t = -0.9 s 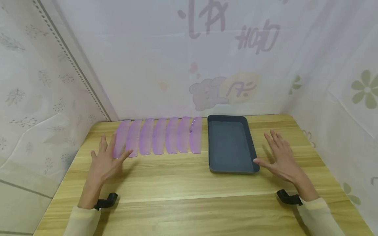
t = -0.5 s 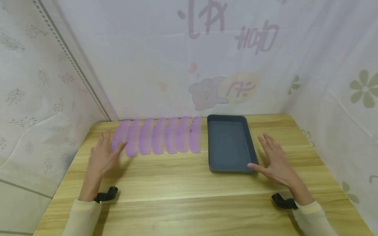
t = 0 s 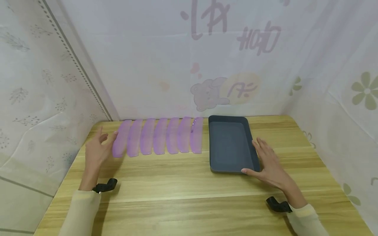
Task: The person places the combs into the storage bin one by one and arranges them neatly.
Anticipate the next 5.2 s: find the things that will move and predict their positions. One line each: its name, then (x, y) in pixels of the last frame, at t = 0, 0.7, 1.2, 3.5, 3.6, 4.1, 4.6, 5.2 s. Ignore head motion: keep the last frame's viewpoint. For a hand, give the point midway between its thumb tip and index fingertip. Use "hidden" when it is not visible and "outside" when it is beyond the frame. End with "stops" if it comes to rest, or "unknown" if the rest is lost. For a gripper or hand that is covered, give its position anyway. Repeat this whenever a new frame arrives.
purple plastic comb: (122, 138) (122, 138) (121, 138) (114, 138) (114, 137) (122, 137) (129, 135) (141, 137)
left hand: (101, 129) (108, 128) (114, 131) (104, 132) (104, 131) (110, 130) (117, 130) (129, 131)

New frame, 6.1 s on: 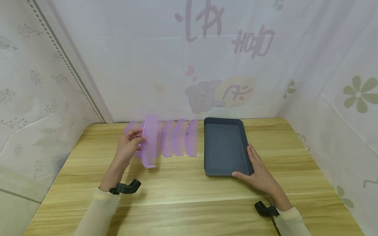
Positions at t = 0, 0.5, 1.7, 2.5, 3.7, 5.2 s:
purple plastic comb: (150, 142) (159, 142) (178, 145) (194, 146) (212, 146) (228, 146)
left hand: (139, 135) (149, 136) (169, 139) (186, 141) (203, 138) (220, 138)

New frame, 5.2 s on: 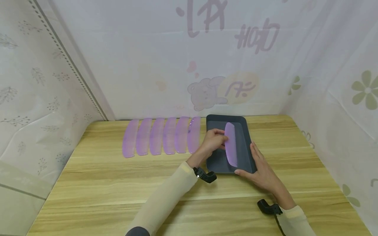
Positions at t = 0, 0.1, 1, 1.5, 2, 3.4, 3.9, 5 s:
purple plastic comb: (231, 144) (233, 144) (240, 148) stops
left hand: (223, 136) (225, 136) (231, 131) (217, 128) (199, 120) (155, 110) (138, 113) (119, 127)

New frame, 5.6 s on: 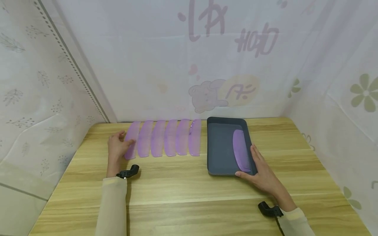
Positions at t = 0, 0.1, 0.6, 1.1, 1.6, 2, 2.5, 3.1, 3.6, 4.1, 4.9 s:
purple plastic comb: (132, 140) (132, 140) (132, 139) (127, 142) (127, 142) (128, 138) (137, 135) (150, 134) (158, 135) (170, 138) (186, 141)
left hand: (122, 137) (122, 137) (122, 137) (116, 139) (114, 138) (114, 135) (125, 133) (138, 131) (147, 131) (160, 134) (176, 136)

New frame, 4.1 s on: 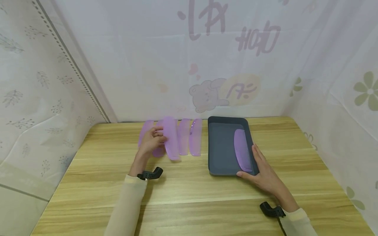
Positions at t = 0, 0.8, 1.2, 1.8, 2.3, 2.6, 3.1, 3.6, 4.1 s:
purple plastic comb: (171, 138) (186, 141) (196, 143) (211, 144) (221, 147) (228, 152) stops
left hand: (160, 134) (177, 136) (186, 137) (202, 137) (214, 139) (217, 139) (208, 132) (193, 127) (175, 122)

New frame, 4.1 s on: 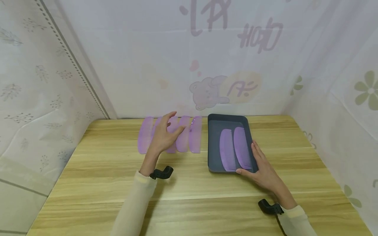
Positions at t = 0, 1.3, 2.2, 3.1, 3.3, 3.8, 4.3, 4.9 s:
purple plastic comb: (145, 135) (145, 135) (145, 136) (144, 137) (143, 137) (143, 133) (153, 131) (164, 131)
left hand: (175, 119) (138, 120) (137, 132) (132, 133) (131, 133) (132, 130) (143, 127) (153, 128)

